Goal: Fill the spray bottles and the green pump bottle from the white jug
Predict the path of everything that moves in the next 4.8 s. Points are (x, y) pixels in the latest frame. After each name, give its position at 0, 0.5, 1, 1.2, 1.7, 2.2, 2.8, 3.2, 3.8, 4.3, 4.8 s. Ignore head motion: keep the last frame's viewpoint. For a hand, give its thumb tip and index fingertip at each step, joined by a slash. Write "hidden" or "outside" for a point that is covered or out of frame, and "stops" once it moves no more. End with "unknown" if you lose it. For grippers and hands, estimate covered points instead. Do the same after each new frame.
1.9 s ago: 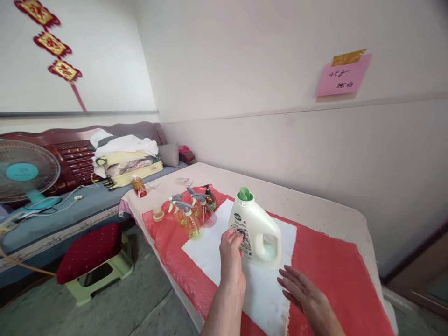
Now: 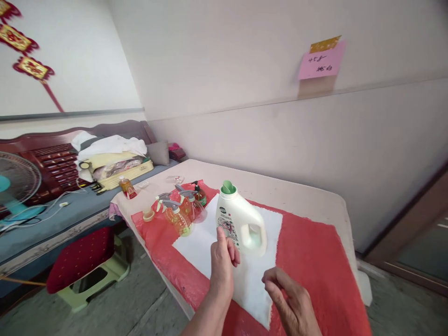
yellow ribbed spray bottle: (181, 223) (181, 223) (181, 223) (181, 223) hidden hidden (269, 281) (254, 275) (248, 266) (248, 270) (248, 271)
grey trigger spray head with pale yellow collar: (171, 204) (171, 204) (171, 204) (171, 204) (171, 204) (171, 204) (238, 225) (216, 224) (208, 222) (211, 221) (155, 227)
left hand: (220, 227)/(232, 258) (210, 219)/(216, 246) (211, 219)/(216, 245) (209, 218)/(214, 242) (192, 217)/(183, 210) (184, 213)/(181, 209) (243, 241)/(247, 234) (235, 230)/(244, 233) (222, 223)/(229, 229) (225, 225)/(233, 230) (165, 218)/(175, 220)
right hand: (267, 280)/(267, 290) (283, 253)/(286, 294) (280, 252)/(285, 295) (280, 253)/(285, 295) (273, 260)/(283, 298) (267, 259)/(276, 294) (290, 267)/(260, 260) (274, 276)/(259, 258) (258, 288)/(261, 253) (251, 293)/(255, 252) (250, 290)/(253, 260)

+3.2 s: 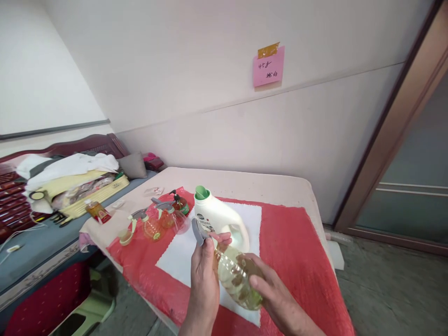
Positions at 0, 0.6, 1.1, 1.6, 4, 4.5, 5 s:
white detergent jug: (219, 219) (219, 219) (219, 219) (219, 219) (290, 237) (275, 239) (273, 241)
yellow ribbed spray bottle: (239, 276) (231, 269) (231, 273) (233, 274) (215, 274) stops
grey trigger spray head with pale yellow collar: (199, 232) (190, 231) (193, 230) (134, 250) (158, 235) stops
left hand: (208, 238)/(219, 238) (195, 234)/(205, 237) (200, 234)/(209, 237) (136, 241)/(150, 239) (159, 230)/(167, 233) stops
right hand: (250, 276)/(238, 259) (237, 293)/(239, 253) (231, 299)/(234, 254) (236, 294)/(236, 261) (278, 242)/(267, 216) (274, 243)/(256, 219) (274, 246)/(254, 222)

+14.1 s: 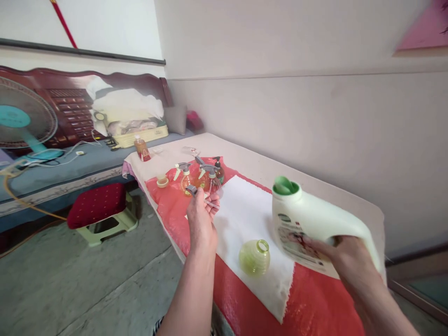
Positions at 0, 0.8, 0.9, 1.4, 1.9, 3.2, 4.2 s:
yellow ribbed spray bottle: (254, 258) (254, 258) (254, 258) (278, 263) (323, 272) (294, 262) (296, 274)
grey trigger spray head with pale yellow collar: (193, 190) (201, 190) (205, 189) (236, 192) (275, 207) (257, 200) (286, 224)
left hand: (200, 187)/(208, 193) (209, 187)/(216, 194) (214, 188)/(220, 193) (250, 197)/(253, 203) (290, 215)/(295, 223) (269, 206)/(268, 213) (321, 243)/(303, 234)

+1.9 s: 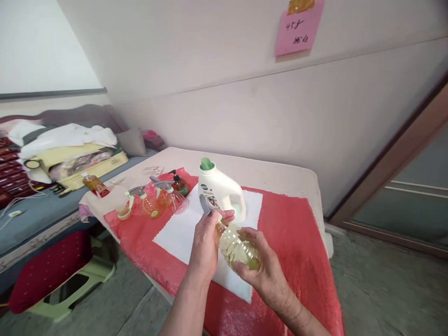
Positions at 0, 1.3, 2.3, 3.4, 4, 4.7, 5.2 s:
yellow ribbed spray bottle: (238, 248) (228, 248) (239, 257) (273, 192) stops
grey trigger spray head with pale yellow collar: (206, 206) (192, 206) (222, 216) (276, 170) stops
left hand: (214, 210)/(224, 214) (198, 208)/(205, 213) (241, 224)/(238, 220) (222, 217)/(225, 221) (205, 213)/(207, 217) (188, 214)/(190, 216) (176, 195)/(170, 194)
right hand: (236, 261)/(241, 232) (245, 240)/(228, 242) (231, 279)/(238, 239) (273, 189)/(277, 186) (238, 249)/(243, 237) (236, 252)/(237, 242) (235, 254)/(234, 244)

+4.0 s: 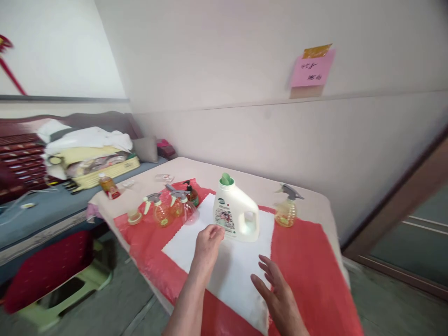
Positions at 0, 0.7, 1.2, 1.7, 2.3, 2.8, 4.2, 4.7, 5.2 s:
white detergent jug: (234, 210) (234, 210) (234, 210) (234, 210) (234, 210) (234, 210) (234, 210) (234, 210) (263, 215)
pink translucent spray bottle: (189, 213) (189, 213) (191, 212) (209, 226) (255, 269) (254, 285) (238, 269) stops
grey trigger spray head with white collar: (180, 194) (180, 194) (181, 196) (180, 207) (227, 225) (229, 225) (154, 241) (154, 235) (154, 234)
left hand: (226, 228)/(227, 232) (205, 227)/(206, 229) (191, 205)/(185, 203) (204, 222)/(190, 213) (237, 223)/(239, 230) (238, 229)/(238, 237) (165, 224)/(173, 225) (166, 220)/(174, 222) (167, 219)/(175, 221)
right hand: (258, 271)/(260, 258) (256, 273)/(254, 263) (254, 275)/(251, 265) (265, 264)/(252, 261) (270, 266)/(253, 263) (270, 269)/(246, 266) (234, 284)/(243, 253) (243, 220)/(244, 212) (251, 215)/(264, 198)

